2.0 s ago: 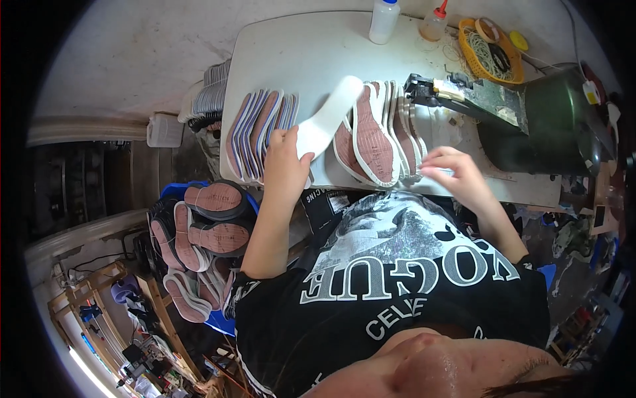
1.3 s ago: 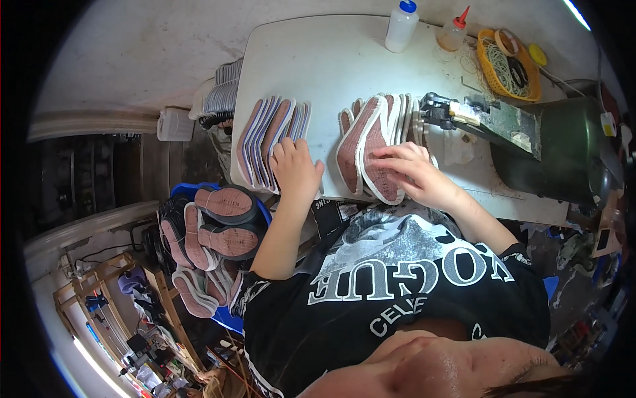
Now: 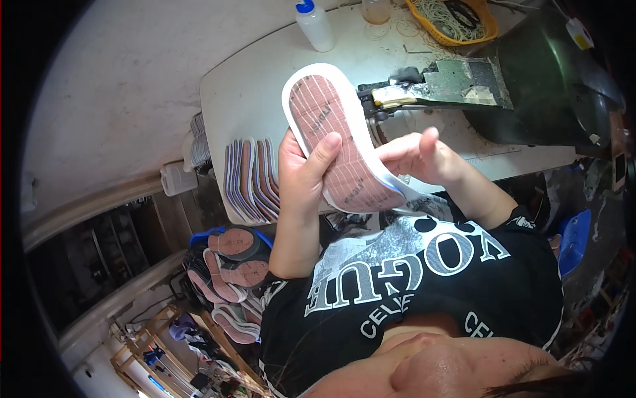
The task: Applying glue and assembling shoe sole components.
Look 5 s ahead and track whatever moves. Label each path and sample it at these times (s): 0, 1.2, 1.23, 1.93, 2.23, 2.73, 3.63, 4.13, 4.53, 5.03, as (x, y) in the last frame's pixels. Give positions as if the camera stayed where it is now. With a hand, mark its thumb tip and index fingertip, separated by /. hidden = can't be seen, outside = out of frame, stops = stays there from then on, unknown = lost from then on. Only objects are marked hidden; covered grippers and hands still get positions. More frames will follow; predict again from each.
pink insole with white edging: (338, 144) (379, 108) (379, 108) (371, 105) (372, 101) (364, 97) (361, 134) (390, 124) (385, 119) (386, 102)
left hand: (332, 136)/(327, 112) (374, 65)/(366, 65) (374, 65)/(366, 65) (369, 48)/(347, 39) (375, 104)/(377, 75) (373, 90)/(355, 79) (378, 98)/(356, 118) (386, 109)/(364, 133) (377, 91)/(359, 109) (363, 62)/(330, 72)
right hand: (406, 166)/(358, 162) (405, 144)/(392, 143) (404, 144)/(392, 143) (384, 135)/(371, 136) (381, 114)/(365, 123) (391, 108)/(370, 109) (400, 98)/(383, 110) (391, 139)/(381, 134) (390, 181)/(384, 180) (391, 139)/(381, 144)

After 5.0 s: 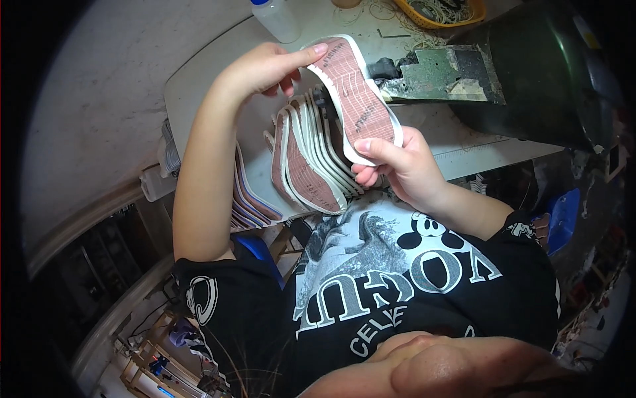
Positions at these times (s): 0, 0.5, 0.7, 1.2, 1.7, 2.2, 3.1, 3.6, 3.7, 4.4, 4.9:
pink insole with white edging: (356, 99) (347, 86) (347, 91) (343, 96) (340, 101) (312, 139) (369, 121) (276, 152) (282, 165) hidden hidden
pink insole with white edging: hidden hidden hidden hidden hidden hidden hidden hidden hidden (287, 140) (332, 148)
left hand: (327, 54)/(293, 68) (347, 89)/(339, 54) (344, 90)/(330, 59) (346, 88)/(326, 74) (343, 92)/(320, 91) (348, 98)/(324, 116) (349, 62)/(319, 98) (240, 120)/(259, 127) (241, 150)/(236, 153) (317, 196)/(307, 197) (321, 121)/(327, 107)
right hand: (363, 145)/(352, 150) (360, 105)/(342, 113) (362, 106)/(341, 109) (368, 104)/(342, 111) (372, 98)/(345, 109) (369, 96)/(350, 112) (392, 145)/(382, 152) (306, 207)/(330, 200) (297, 199)/(326, 188) (305, 174)/(289, 161) (360, 167)/(332, 166)

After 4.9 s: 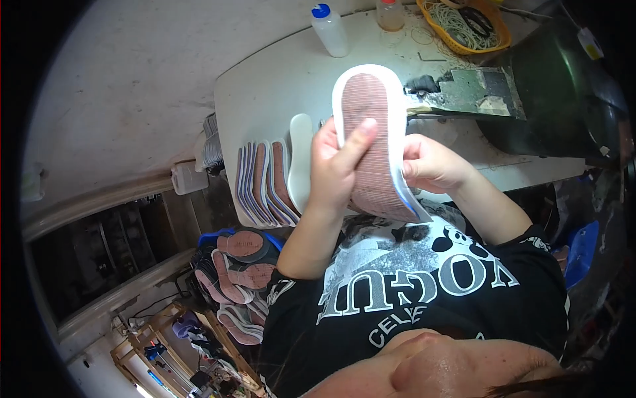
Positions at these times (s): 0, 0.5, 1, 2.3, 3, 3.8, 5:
pink insole with white edging: (375, 147) (395, 125) (394, 117) (388, 118) (397, 110) (378, 106) (386, 153)
left hand: (368, 120)/(373, 111) (417, 122)/(390, 108) (388, 75)/(377, 76) (390, 81)/(373, 73) (391, 62)/(362, 63) (390, 99)/(382, 83) (396, 111)/(380, 130)
right hand: (398, 165)/(372, 165) (419, 164)/(413, 167) (420, 154)/(408, 156) (414, 154)/(399, 152) (413, 162)/(401, 163) (404, 115)/(381, 121) (415, 115)/(398, 121)

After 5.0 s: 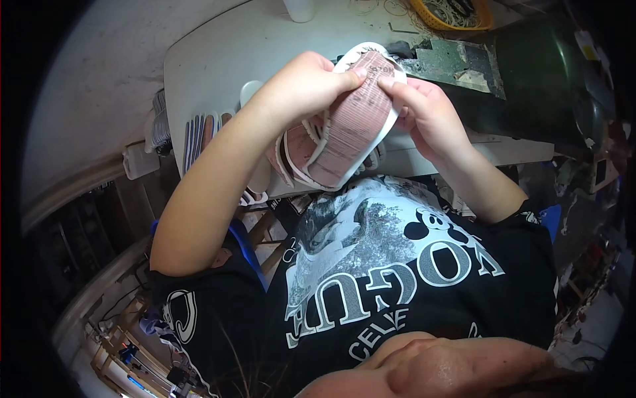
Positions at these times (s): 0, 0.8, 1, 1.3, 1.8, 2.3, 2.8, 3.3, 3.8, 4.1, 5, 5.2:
pink insole with white edging: (353, 119) (375, 95) (375, 88) (371, 73) (352, 92) (355, 116) (370, 119) (379, 92) (385, 78) (385, 73) (377, 75) (353, 78)
left hand: (367, 76)/(346, 96) (359, 63)/(338, 86) (351, 42)/(322, 76) (340, 25)/(310, 61) (330, 72)/(327, 55) (355, 114)/(336, 80) (335, 81)/(334, 68) (352, 46)/(334, 40) (362, 20)/outside (371, 69)/(364, 35) (372, 73)/(352, 65) (368, 73)/(345, 70)
right hand: (389, 80)/(368, 87) (373, 162)/(365, 159) (381, 141)/(369, 145) (373, 118)/(362, 126) (375, 143)/(383, 124) (390, 124)/(387, 119) (389, 167)/(366, 171) (388, 159)/(370, 168) (394, 111)/(372, 125) (389, 91)/(367, 103) (408, 87)/(373, 93) (404, 79)/(372, 87)

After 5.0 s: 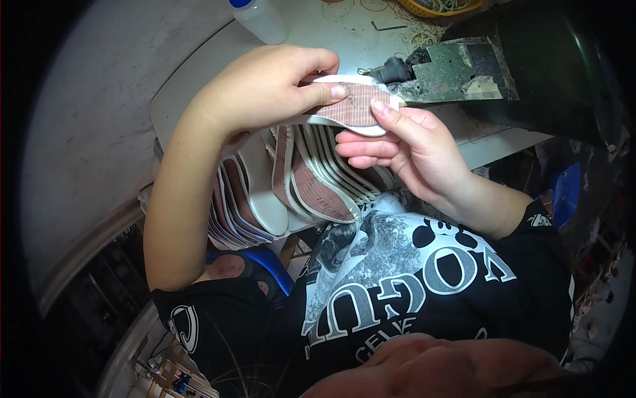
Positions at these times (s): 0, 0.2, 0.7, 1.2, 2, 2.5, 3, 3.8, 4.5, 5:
pink insole with white edging: (340, 105) (318, 114) (323, 146) (365, 123) (284, 169) (279, 177) (279, 177) hidden hidden hidden
pink insole with white edging: (231, 194) (231, 194) (231, 194) (231, 194) (231, 194) (231, 181) (241, 189) (280, 170) (312, 175) (296, 126)
left hand: (343, 94)/(322, 88) (340, 93)/(316, 94) (342, 89)/(325, 113) (346, 82)/(312, 124) (236, 178)/(217, 184) (246, 189)/(237, 196) (247, 191)/(239, 194) (332, 209)/(321, 198) (307, 130)/(303, 108) (289, 69)/(279, 65)
right hand: (382, 101)/(349, 114) (377, 93)/(348, 107) (364, 78)/(345, 100) (415, 146)/(399, 149) (309, 178)/(316, 156) (346, 201)/(347, 187) (357, 191)/(359, 183) (325, 174)/(300, 163) (344, 180)/(344, 187) (335, 150)/(317, 144)

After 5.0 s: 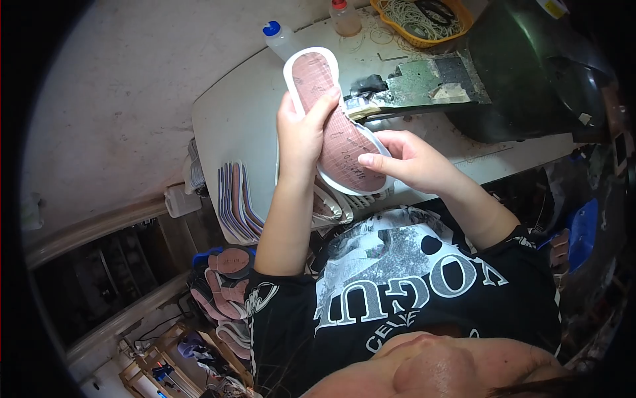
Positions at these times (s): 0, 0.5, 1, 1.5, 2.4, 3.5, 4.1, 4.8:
pink insole with white edging: (333, 126) (337, 137) (319, 145) (349, 123) (336, 123) (363, 110) (340, 115) (327, 124)
left hand: (329, 89)/(322, 85) (319, 89)/(319, 88) (320, 132)/(311, 117) (354, 114)/(338, 96) (337, 108)/(320, 95) (351, 65)/(350, 71) (336, 77)/(330, 70) (344, 125)/(314, 87)
right hand: (361, 158)/(346, 155) (373, 139)/(359, 170) (342, 175)/(348, 189) (382, 158)/(390, 155) (353, 150)/(357, 146) (381, 151)/(369, 156) (365, 169)/(356, 179) (391, 153)/(388, 149)

